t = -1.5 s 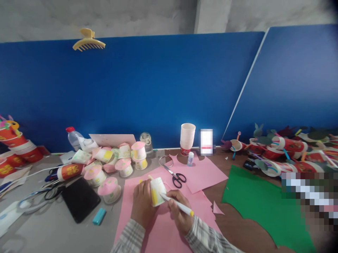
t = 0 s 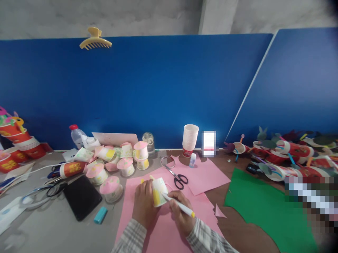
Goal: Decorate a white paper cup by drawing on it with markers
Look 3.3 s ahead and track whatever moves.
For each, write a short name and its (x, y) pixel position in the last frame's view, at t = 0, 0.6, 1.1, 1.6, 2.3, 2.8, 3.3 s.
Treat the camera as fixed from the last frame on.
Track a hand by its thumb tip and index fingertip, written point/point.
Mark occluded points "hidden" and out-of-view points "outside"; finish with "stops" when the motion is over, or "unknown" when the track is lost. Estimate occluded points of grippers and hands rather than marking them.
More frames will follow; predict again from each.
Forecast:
right hand: (171, 200)/(168, 198) (170, 201)/(167, 199) (175, 198)/(170, 198) (174, 198)/(170, 198) (175, 197)/(171, 198) (177, 198)/(172, 196) (177, 195)/(175, 188)

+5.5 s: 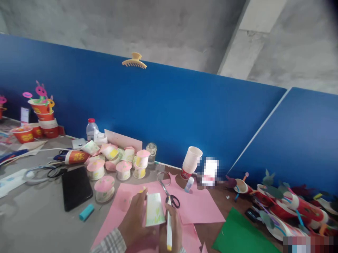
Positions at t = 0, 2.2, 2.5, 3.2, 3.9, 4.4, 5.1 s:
left hand: (156, 231)/(145, 190) (152, 214)/(149, 194) stops

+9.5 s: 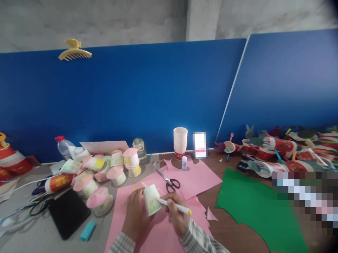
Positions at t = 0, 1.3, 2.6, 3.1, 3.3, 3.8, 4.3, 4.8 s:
white marker with yellow end: (174, 206) (174, 205) (170, 200) (169, 204) (169, 205) (164, 211) (163, 212) (165, 208)
left hand: (158, 207)/(145, 189) (157, 205)/(145, 188) (155, 208)/(142, 187) (160, 217)/(142, 186) (160, 219)/(142, 186) (161, 212)/(145, 188) (158, 211)/(148, 189) (158, 210)/(145, 190)
right hand: (168, 199)/(163, 202) (169, 197)/(164, 201) (167, 205)/(164, 188) (168, 208)/(163, 189) (167, 205)/(161, 190) (161, 205)/(155, 194) (161, 205)/(153, 197) (160, 210)/(155, 194)

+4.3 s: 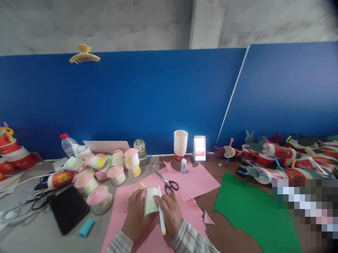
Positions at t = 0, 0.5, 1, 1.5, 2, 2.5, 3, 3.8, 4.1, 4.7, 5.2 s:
white marker with yellow end: (161, 212) (163, 208) (166, 206) (170, 203) (173, 201) (174, 201) (173, 201) (172, 201) (172, 201) (173, 204) (173, 201)

